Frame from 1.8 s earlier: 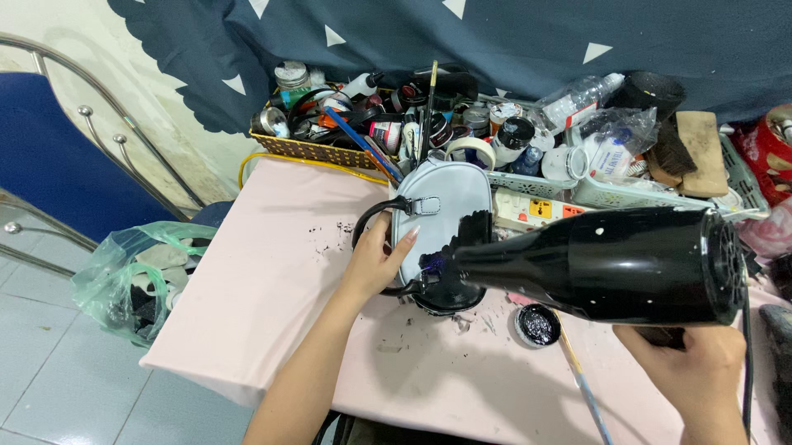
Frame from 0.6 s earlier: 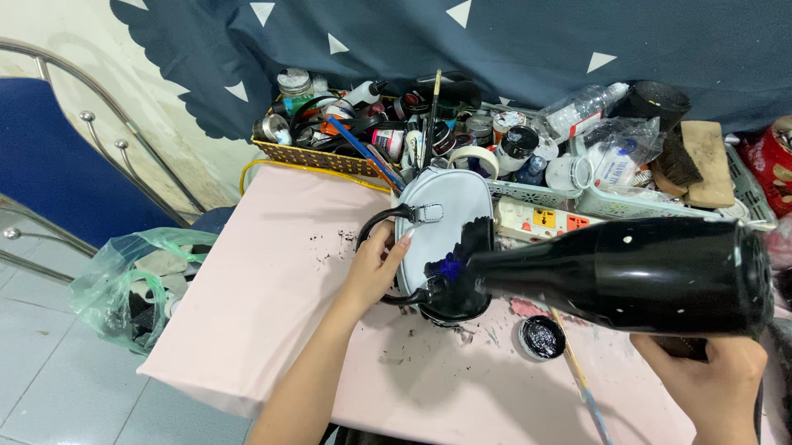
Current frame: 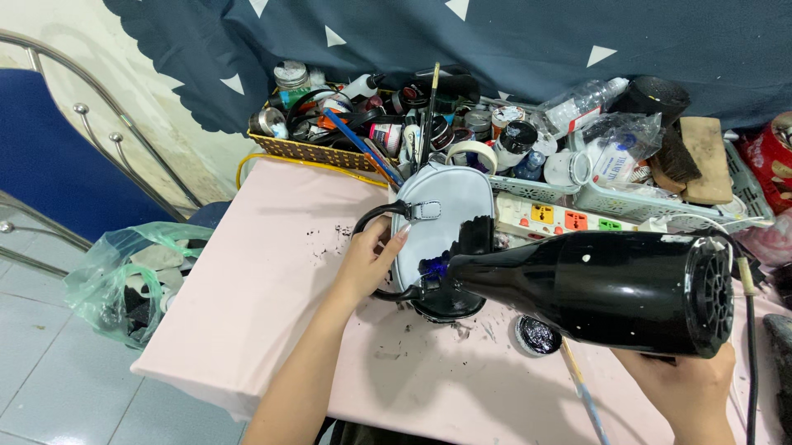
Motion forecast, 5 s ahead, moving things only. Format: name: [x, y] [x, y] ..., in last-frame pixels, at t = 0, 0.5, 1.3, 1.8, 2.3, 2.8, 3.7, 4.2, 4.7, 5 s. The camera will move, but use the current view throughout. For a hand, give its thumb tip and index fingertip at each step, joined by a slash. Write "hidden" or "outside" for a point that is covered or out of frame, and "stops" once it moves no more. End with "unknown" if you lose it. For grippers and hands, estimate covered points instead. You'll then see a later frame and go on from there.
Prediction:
light blue and black handbag: [444, 241] [444, 243] [444, 241] [441, 240] [441, 239] [441, 241] [443, 241] [444, 241] [437, 249] [442, 261]
black hair dryer: [609, 290] [595, 288] [630, 287] [671, 299] [701, 258] [693, 269] [676, 274] [666, 282] [692, 288] [712, 285]
left hand: [404, 234]/[404, 222] [405, 233]/[404, 220] [405, 234]/[404, 221] [404, 233]/[404, 222] [400, 228]/[397, 225] [397, 229]/[395, 230] [400, 232]/[399, 226] [402, 233]/[397, 237] [392, 234]/[396, 237] [394, 239]/[402, 242]
right hand: [609, 331]/[635, 311] [602, 329]/[628, 314] [635, 335]/[665, 318] [654, 328]/[711, 306] [674, 324]/[686, 334] [658, 336]/[678, 348] [655, 321]/[691, 312] [650, 319]/[686, 305] [671, 334]/[712, 319] [689, 335]/[734, 319]

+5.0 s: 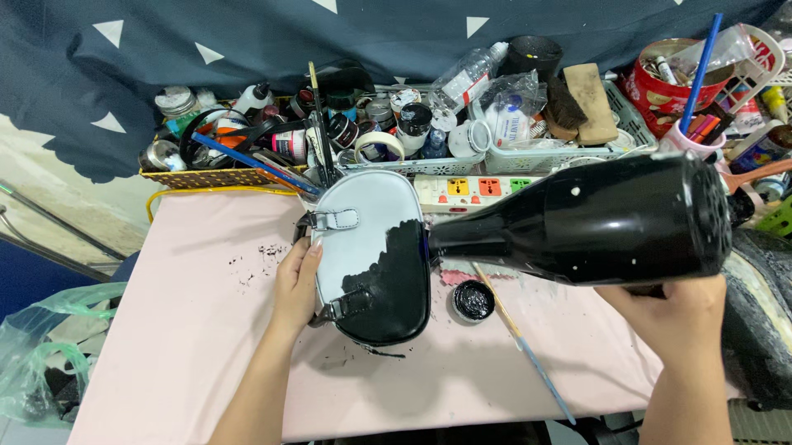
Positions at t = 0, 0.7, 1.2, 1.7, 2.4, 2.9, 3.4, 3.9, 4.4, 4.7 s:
light blue and black handbag: [371, 257] [410, 264] [457, 264] [460, 271] [373, 278] [361, 274] [360, 272] [363, 275] [365, 264] [380, 254]
black hair dryer: [600, 222] [666, 247] [742, 274] [736, 284] [581, 234] [562, 222] [540, 224] [582, 202] [575, 218] [568, 234]
left hand: [318, 248]/[328, 248] [365, 246]/[366, 253] [414, 243]/[413, 250] [416, 248]/[418, 254] [322, 267]/[331, 269] [311, 268]/[317, 274] [310, 270]/[317, 265] [310, 274]/[317, 259] [309, 265]/[312, 246] [329, 247]/[332, 233]
right hand: [592, 271]/[622, 248] [639, 294]/[673, 272] [714, 335]/[743, 326] [706, 336]/[750, 310] [591, 285]/[615, 256] [569, 269]/[589, 252] [544, 269]/[566, 246] [574, 257]/[592, 247] [574, 265]/[579, 276] [569, 275]/[594, 266]

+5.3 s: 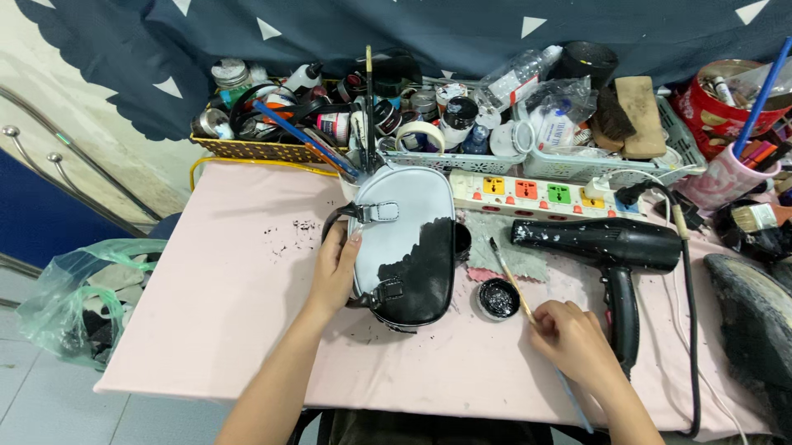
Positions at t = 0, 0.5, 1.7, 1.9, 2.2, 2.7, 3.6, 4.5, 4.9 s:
long paintbrush with blue end: [538, 331] [585, 330] [606, 299] [625, 280] [595, 278] [567, 278] [568, 292] [537, 292] [521, 319]
left hand: [357, 235]/[361, 221] [353, 235]/[357, 235] [347, 215]/[345, 225] [356, 216]/[353, 219] [357, 219]/[360, 217] [356, 224]/[358, 216] [355, 223]/[356, 211] [358, 232]/[360, 215] [357, 230]/[360, 214]
right hand: [529, 331]/[540, 323] [585, 326]/[558, 315] [598, 271]/[567, 242] [569, 256]/[558, 250] [531, 280]/[524, 273] [507, 287]/[511, 286] [513, 283]/[521, 285] [477, 271]/[484, 268] [464, 294]/[474, 291]

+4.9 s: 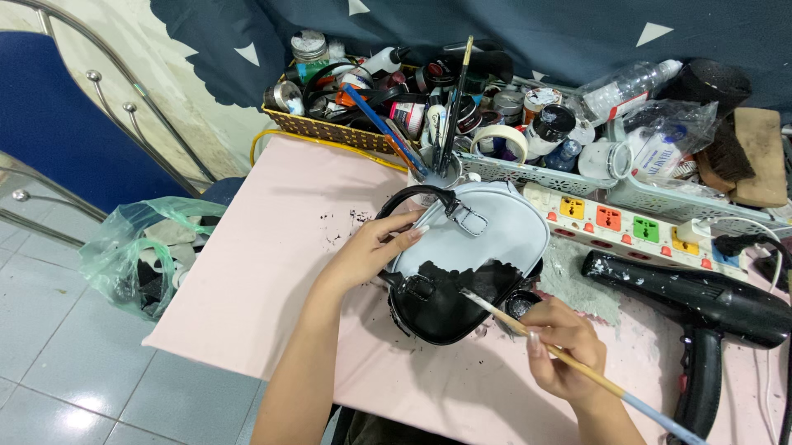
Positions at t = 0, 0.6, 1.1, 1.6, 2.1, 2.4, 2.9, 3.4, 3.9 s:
long paintbrush with blue end: [600, 378] [585, 366] [593, 364] [572, 367] [565, 362] [578, 364] [567, 357] [593, 356] [589, 362]
right hand: [528, 330]/[543, 330] [500, 314]/[514, 317] [503, 313]/[517, 314] [498, 321]/[508, 317] [497, 319]/[508, 316] [503, 316]/[515, 315] [503, 321]/[509, 316] [508, 315]/[517, 321] [512, 315]/[521, 315]

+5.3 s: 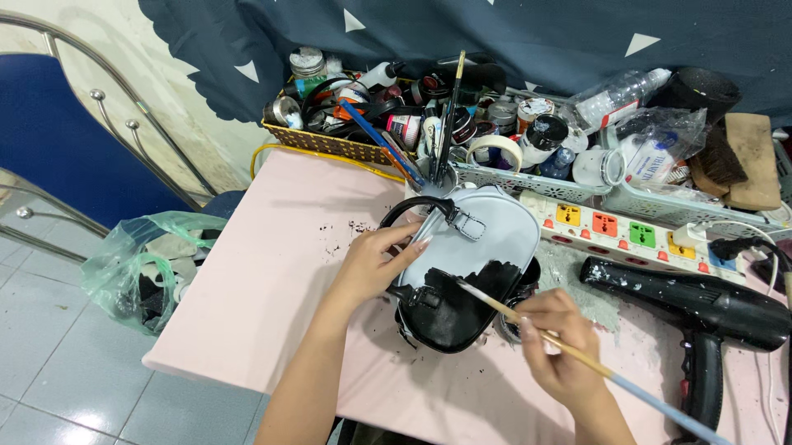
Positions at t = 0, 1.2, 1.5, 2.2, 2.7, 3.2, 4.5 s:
right hand: [520, 318]/[532, 323] [497, 318]/[510, 323] [499, 315]/[509, 320] [502, 314]/[511, 312] [502, 313]/[514, 318] [506, 310]/[520, 310] [522, 296]/[535, 319]

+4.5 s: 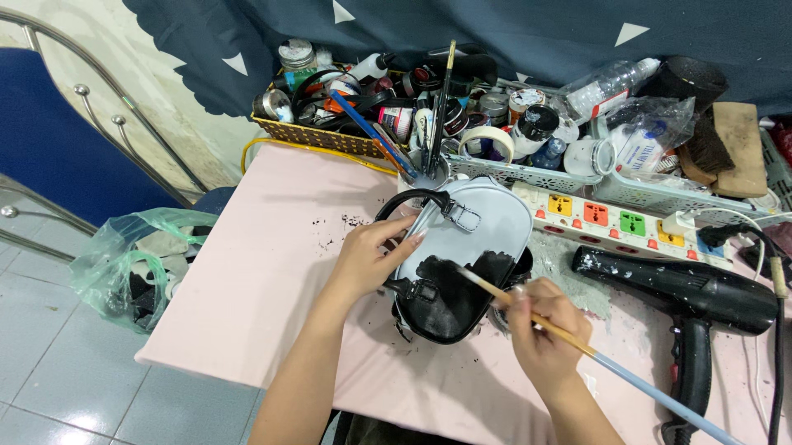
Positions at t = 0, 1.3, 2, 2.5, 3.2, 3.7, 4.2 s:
long paintbrush with blue end: [587, 350] [604, 368] [589, 352] [708, 345] [625, 346] [637, 350] [636, 354]
right hand: [516, 287]/[529, 309] [542, 301]/[554, 313] [522, 281]/[535, 307] [624, 291]/[634, 300] [558, 329]/[564, 327] [565, 329]/[569, 327] [562, 329]/[570, 331]

